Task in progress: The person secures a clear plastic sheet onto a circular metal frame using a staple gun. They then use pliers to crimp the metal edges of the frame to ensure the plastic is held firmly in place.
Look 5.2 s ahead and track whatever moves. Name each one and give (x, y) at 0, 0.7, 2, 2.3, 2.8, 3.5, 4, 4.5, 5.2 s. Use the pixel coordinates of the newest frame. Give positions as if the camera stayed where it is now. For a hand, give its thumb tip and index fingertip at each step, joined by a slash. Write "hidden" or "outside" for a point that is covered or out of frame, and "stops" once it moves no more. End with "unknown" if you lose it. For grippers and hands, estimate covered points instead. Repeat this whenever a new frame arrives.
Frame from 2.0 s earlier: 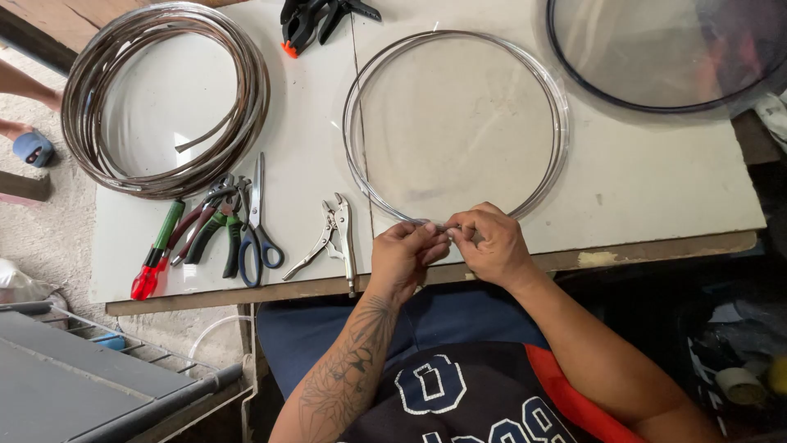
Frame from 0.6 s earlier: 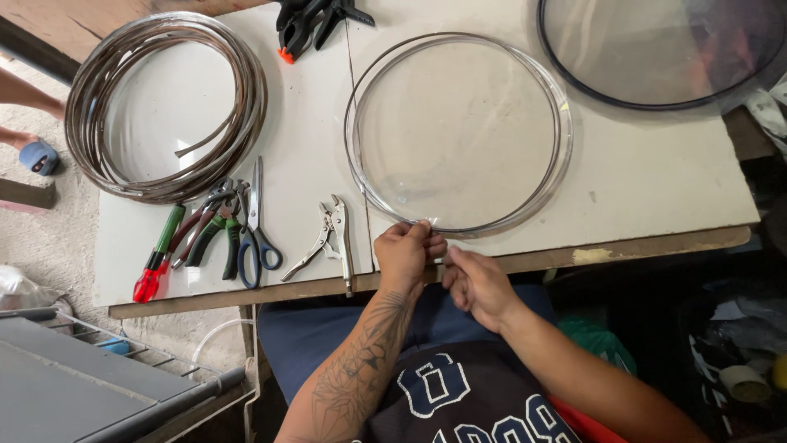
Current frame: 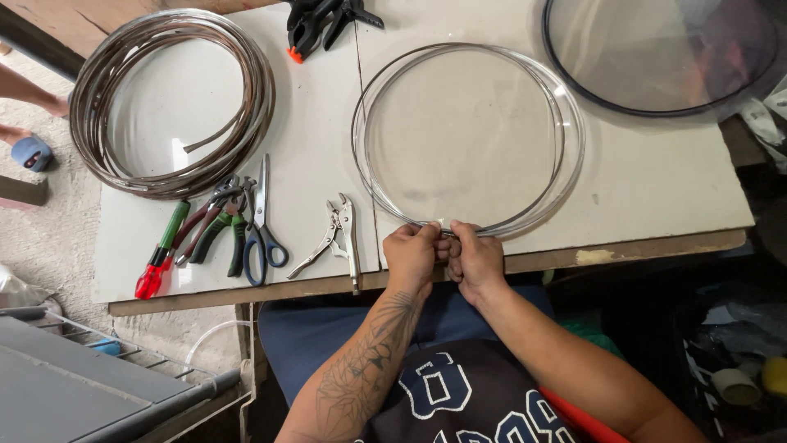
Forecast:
metal hoop frame with clear plastic sheet: (467, 139) (469, 139) (477, 141) (468, 141) (484, 123) (466, 147) stops
left hand: (437, 226)/(436, 232) (439, 226)/(440, 233) (430, 228)/(430, 231) (419, 209)/(419, 212) (443, 207)/(439, 213) (434, 226)/(430, 235) (429, 228)/(425, 235) (437, 245)/(430, 253) (448, 236)/(448, 239)
right hand: (453, 221)/(452, 241) (456, 224)/(451, 242) (466, 232)/(461, 227) (468, 241)/(461, 238) (460, 235)/(453, 236) (456, 239)/(459, 239) (469, 238)/(465, 234) (475, 231)/(468, 241) (474, 229)/(467, 241)

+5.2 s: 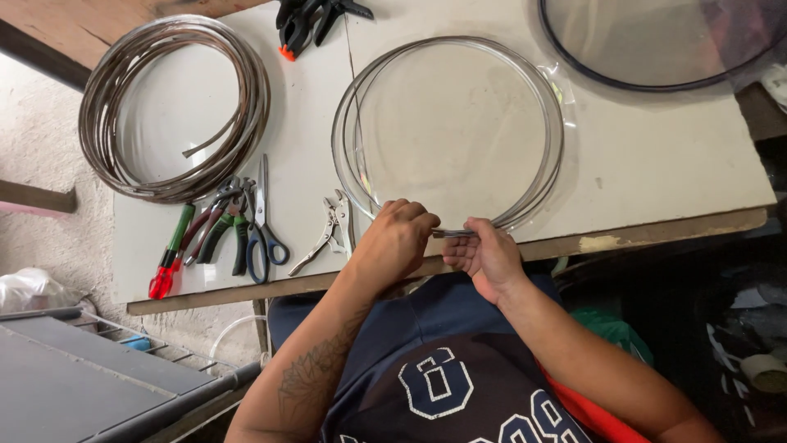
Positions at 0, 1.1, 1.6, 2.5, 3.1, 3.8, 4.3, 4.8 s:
right hand: (469, 220)/(462, 232) (473, 240)/(469, 217) (483, 217)/(466, 215) (473, 219)/(462, 221) (473, 217)/(460, 223) (462, 240)/(462, 222) (462, 238)/(462, 224) (459, 233)/(461, 220)

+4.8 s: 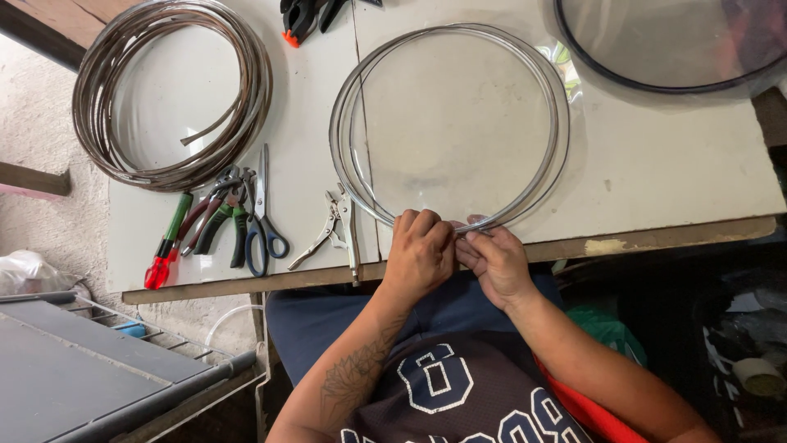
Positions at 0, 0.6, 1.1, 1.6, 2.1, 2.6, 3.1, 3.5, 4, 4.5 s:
left hand: (453, 234)/(448, 238) (452, 234)/(446, 235) (421, 242)/(417, 229) (424, 229)/(425, 230) (442, 237)/(434, 236) (447, 234)/(434, 236) (450, 232)/(435, 234) (450, 235)/(435, 238) (329, 178)/(324, 174) (354, 174)/(339, 195)
right hand: (464, 232)/(466, 218) (465, 224)/(466, 219) (467, 221)/(470, 221) (466, 221)/(469, 220) (466, 223)/(468, 219) (467, 222)/(466, 219) (468, 217)/(467, 216) (479, 211)/(468, 219) (482, 211)/(470, 218) (489, 212)/(476, 217)

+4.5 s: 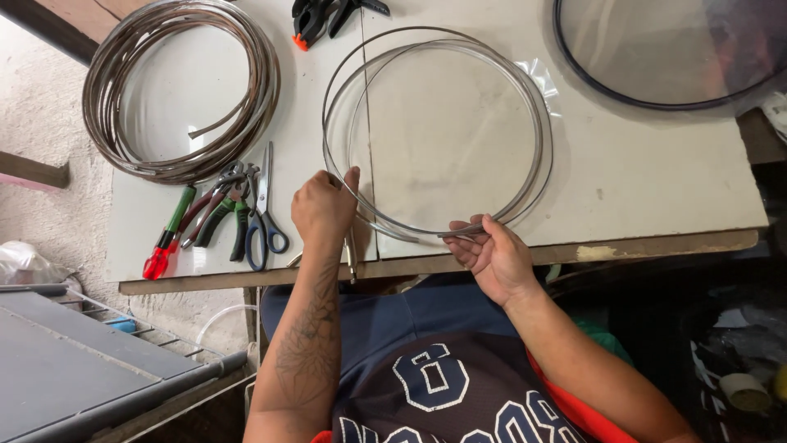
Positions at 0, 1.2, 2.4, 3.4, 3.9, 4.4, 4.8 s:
left hand: (357, 174)/(340, 194) (340, 189)/(328, 194) (435, 262)/(413, 237) (430, 235)/(414, 239) stops
right hand: (486, 216)/(473, 220) (472, 218)/(464, 223) (474, 217)/(467, 221) (471, 220)/(468, 219) (474, 218)/(466, 220) (456, 242)/(465, 221) (454, 236)/(464, 221)

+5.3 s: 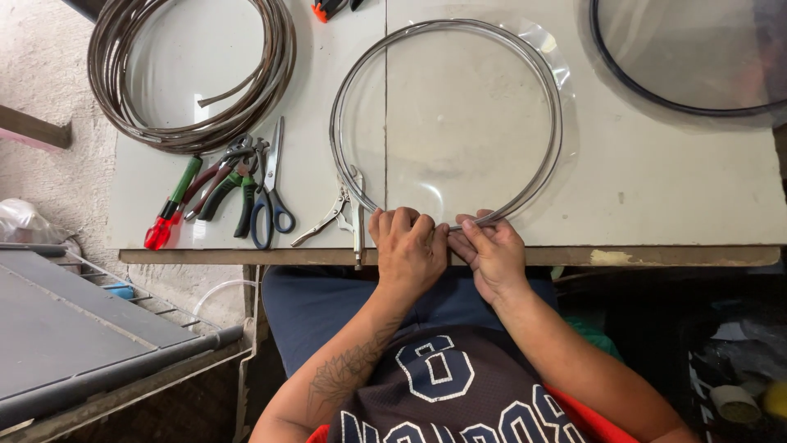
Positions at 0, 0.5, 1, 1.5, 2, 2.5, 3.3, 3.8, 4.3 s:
metal hoop frame with clear plastic sheet: (445, 124) (448, 121) (451, 119) (459, 119) (467, 117) (466, 119) (468, 117) (460, 122) (459, 125)
silver locking pliers: (346, 212) (346, 212) (346, 212) (346, 212) (346, 212) (346, 212) (353, 233) (429, 268) (431, 266)
left hand: (444, 226)/(427, 236) (443, 228)/(424, 225) (442, 227)/(442, 233) (440, 219)/(443, 231) (441, 218)/(447, 234) (439, 222)/(445, 236) (362, 291)/(348, 264) (434, 319)/(429, 273) (435, 313)/(432, 270)

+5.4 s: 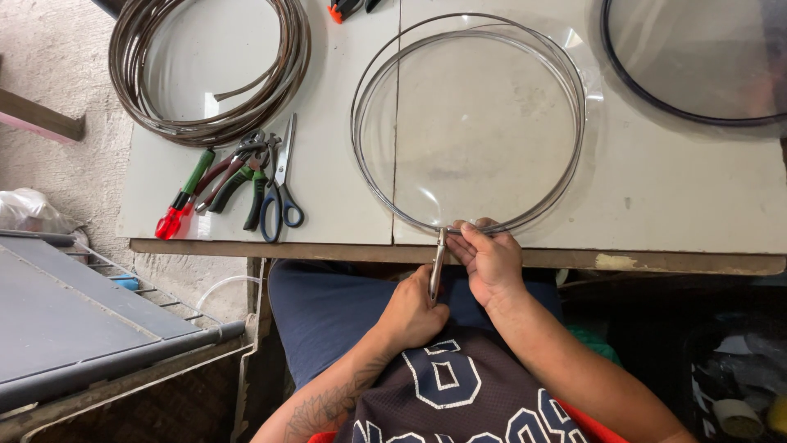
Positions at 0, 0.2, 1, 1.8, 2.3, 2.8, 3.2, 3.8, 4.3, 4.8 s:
left hand: (437, 309)/(439, 283) (437, 309)/(439, 284) (437, 307)/(439, 292) (440, 311)/(446, 291) (443, 311)/(452, 290) (449, 311)/(458, 291) (450, 312)/(458, 295) (452, 311)/(459, 295) (457, 299)/(459, 287) (449, 298)/(453, 287)
right hand: (463, 224)/(474, 225) (462, 224)/(474, 225) (462, 225)/(473, 227) (459, 232)/(455, 247) (462, 229)/(460, 239) (464, 226)/(463, 238) (463, 228)/(461, 241) stops

